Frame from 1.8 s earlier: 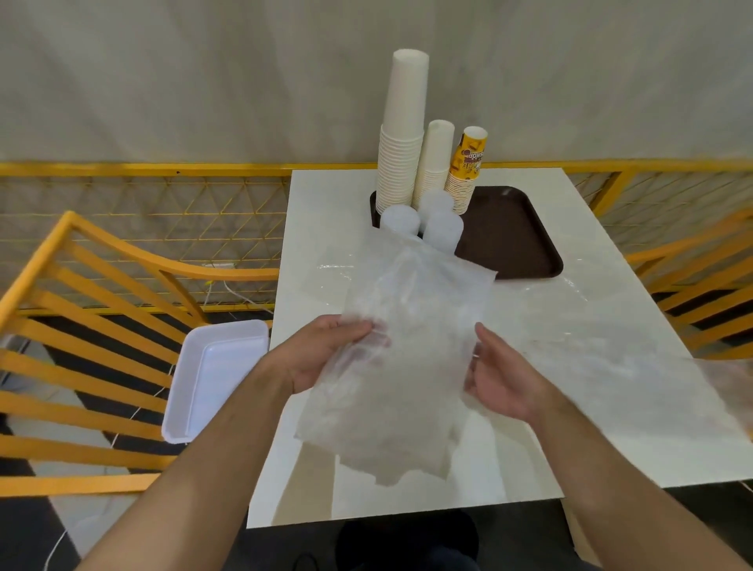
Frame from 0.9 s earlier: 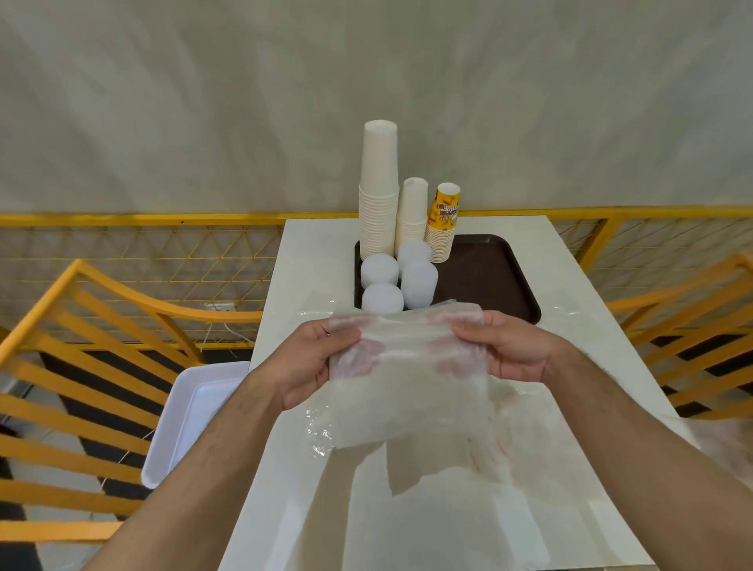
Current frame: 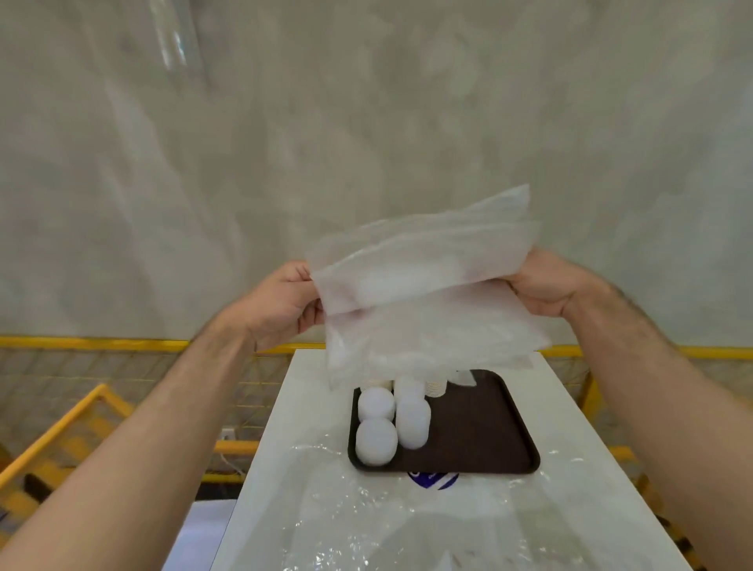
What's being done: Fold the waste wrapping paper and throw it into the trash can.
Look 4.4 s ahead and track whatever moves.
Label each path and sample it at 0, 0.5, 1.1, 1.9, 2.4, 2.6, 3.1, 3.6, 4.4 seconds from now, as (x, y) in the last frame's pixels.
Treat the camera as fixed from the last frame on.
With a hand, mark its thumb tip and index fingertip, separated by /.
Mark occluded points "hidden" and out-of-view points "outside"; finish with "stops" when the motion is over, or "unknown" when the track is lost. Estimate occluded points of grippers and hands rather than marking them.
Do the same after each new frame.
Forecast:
translucent white wrapping sheet: (424, 288) (430, 312) (433, 346) (414, 376) (417, 353) (419, 298) (421, 300) (421, 297) (394, 294)
left hand: (349, 291)/(369, 294) (342, 282)/(346, 287) (389, 311)/(414, 301) (388, 369)/(393, 338) (378, 346)/(392, 342) (373, 301)/(386, 288) (348, 281)/(364, 289) (382, 305)/(398, 273) (356, 278)/(348, 249)
right hand: (461, 279)/(456, 277) (476, 271)/(481, 277) (485, 270)/(462, 287) (438, 375)/(415, 361) (446, 342)/(424, 332) (451, 297)/(427, 291) (457, 283)/(438, 279) (472, 279)/(448, 283) (422, 308)/(409, 311)

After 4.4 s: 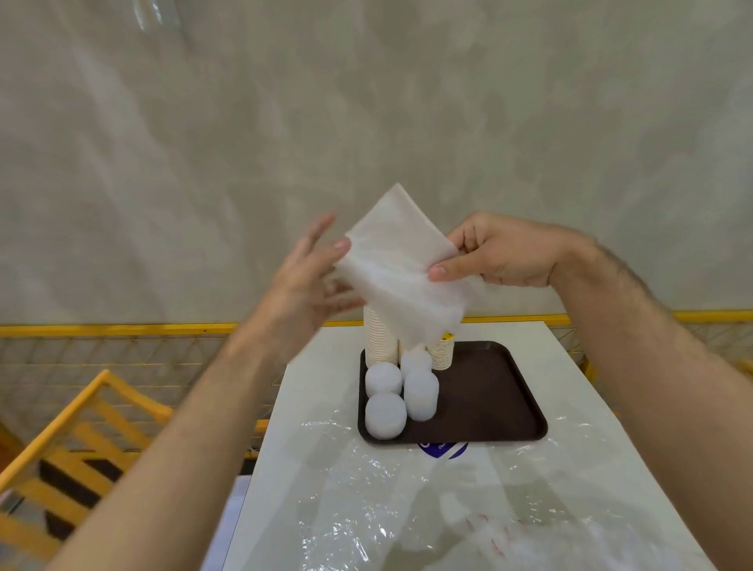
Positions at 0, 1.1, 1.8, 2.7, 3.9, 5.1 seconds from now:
translucent white wrapping sheet: (406, 265) (407, 299) (407, 328) (402, 338) (724, 558) outside
left hand: (368, 248)/(356, 219) (362, 307)/(375, 285) (352, 321)/(376, 316) (379, 360)/(384, 320) outside outside
right hand: (437, 279)/(423, 283) (429, 294)/(409, 283) (447, 311)/(421, 304) (430, 302)/(397, 283) outside outside

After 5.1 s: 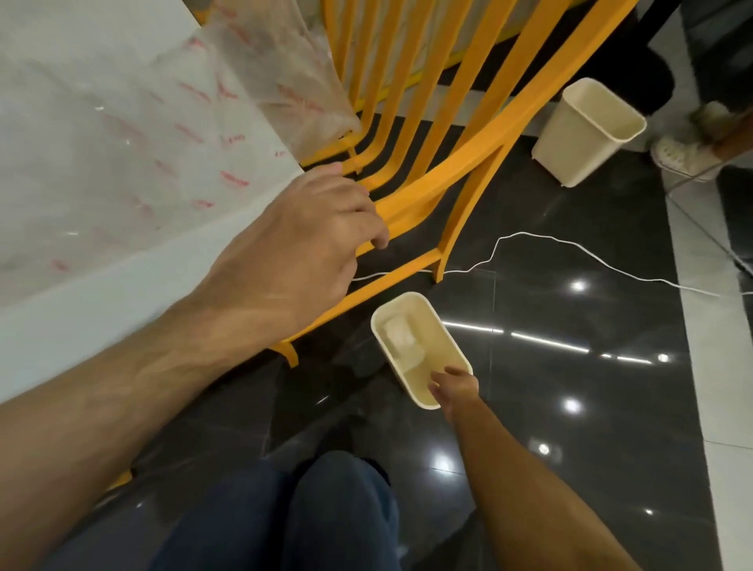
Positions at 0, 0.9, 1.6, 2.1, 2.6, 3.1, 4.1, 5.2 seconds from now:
left hand: (347, 247)/(379, 243) outside outside unknown
right hand: (429, 379)/(439, 369) (101, 232)/outside outside outside unknown

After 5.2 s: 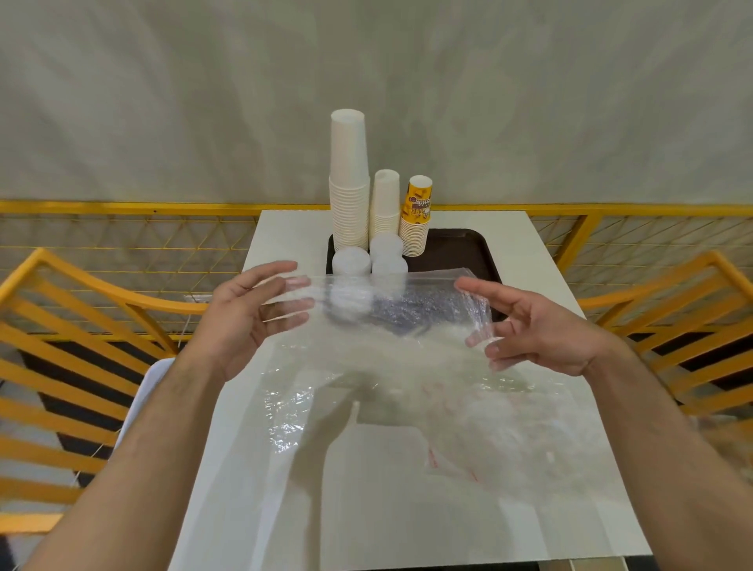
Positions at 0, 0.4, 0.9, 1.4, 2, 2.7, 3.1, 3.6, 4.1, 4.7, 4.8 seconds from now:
clear plastic wrapper: (388, 324) (393, 335) (345, 423) (316, 463) (342, 467) stops
clear plastic wrapper: (524, 438) (524, 438) (524, 438) (524, 438) (524, 438) (489, 412) (423, 360) (382, 355) (366, 356) (369, 345) (373, 339)
left hand: (281, 281)/(295, 265) (313, 356)/(323, 310) (261, 465)/(275, 382) (255, 500)/(268, 425) (400, 444)/(404, 419) (457, 362)/(444, 365) (369, 347)/(358, 324) (308, 323)/(310, 327) (293, 320)/(289, 281) (282, 366)/(289, 333) (273, 364)/(287, 326)
right hand: (487, 356)/(459, 284) (479, 382)/(452, 288) (411, 436)/(394, 364) (368, 488)/(360, 430) (460, 452)/(464, 429) (500, 378)/(492, 364) (493, 328)/(506, 311) (461, 344)/(450, 289) (452, 355)/(437, 301) (453, 391)/(432, 298) (456, 398)/(432, 302)

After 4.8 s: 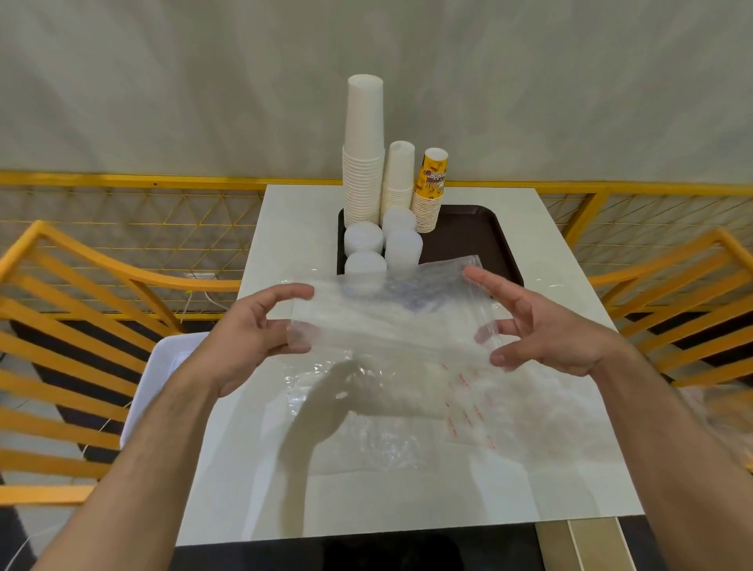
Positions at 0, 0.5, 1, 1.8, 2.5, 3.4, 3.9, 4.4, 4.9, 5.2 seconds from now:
clear plastic wrapper: (371, 436) (371, 436) (371, 436) (371, 436) (363, 431) (378, 382) (389, 348) (400, 330) (410, 359) (415, 351)
clear plastic wrapper: (394, 312) (371, 378) (354, 415) (344, 428) (366, 425) (380, 377) (389, 344) (400, 328) (410, 357) (415, 349)
left hand: (303, 334)/(316, 296) (295, 399)/(302, 315) (303, 446)/(307, 367) (293, 451)/(306, 376) (347, 396)/(356, 395) (366, 343)/(377, 350) (361, 344)/(371, 338) (352, 329)/(371, 318) (326, 333)/(361, 342) (378, 330)/(389, 328)
right hand: (489, 366)/(464, 272) (457, 422)/(439, 319) (409, 420)/(396, 380) (395, 464)/(389, 399) (393, 470)/(391, 399) (427, 328)/(404, 332) (416, 338)/(401, 330) (432, 324)/(411, 316) (461, 318)/(445, 329) (469, 304)/(436, 314)

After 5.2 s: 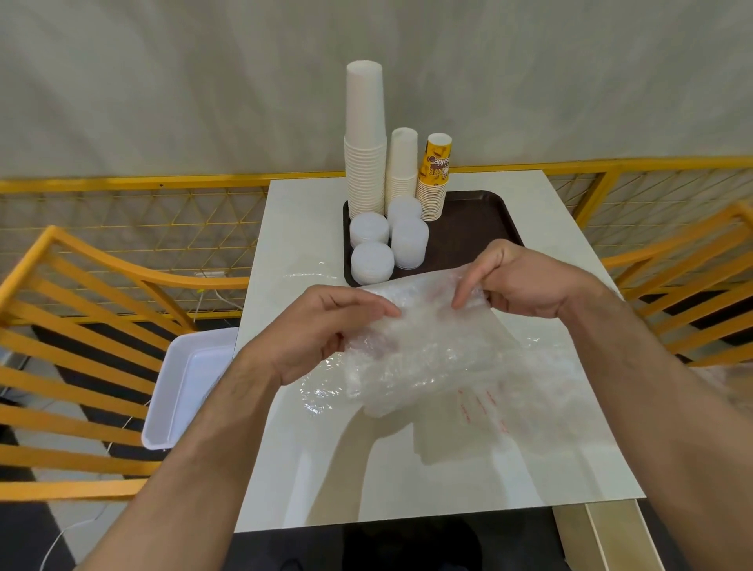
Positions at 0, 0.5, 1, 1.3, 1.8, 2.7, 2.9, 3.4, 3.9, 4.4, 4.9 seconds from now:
clear plastic wrapper: (424, 338) (410, 300) (409, 309) (418, 305) (427, 326) (418, 314) (418, 309) (399, 298) (417, 309) (590, 372) outside
clear plastic wrapper: (424, 336) (410, 299) (409, 309) (418, 305) (427, 326) (418, 314) (418, 309) (399, 298) (417, 310) (596, 375) outside
left hand: (386, 318)/(397, 316) (388, 301)/(376, 264) (370, 299)/(369, 280) (384, 308)/(396, 298) (368, 307)/(396, 307) (352, 299)/(382, 307) (384, 310)/(395, 295) (396, 323)/(410, 279) (395, 337)/(405, 289) (559, 393)/(578, 341) outside
right hand: (478, 289)/(444, 300) (504, 260)/(399, 274) (427, 303)/(411, 281) (425, 309)/(409, 293) (447, 309)/(433, 298) (458, 294)/(431, 293) (453, 292)/(434, 293) (399, 324)/(387, 304) (440, 325)/(434, 313) (638, 388)/(605, 370) outside

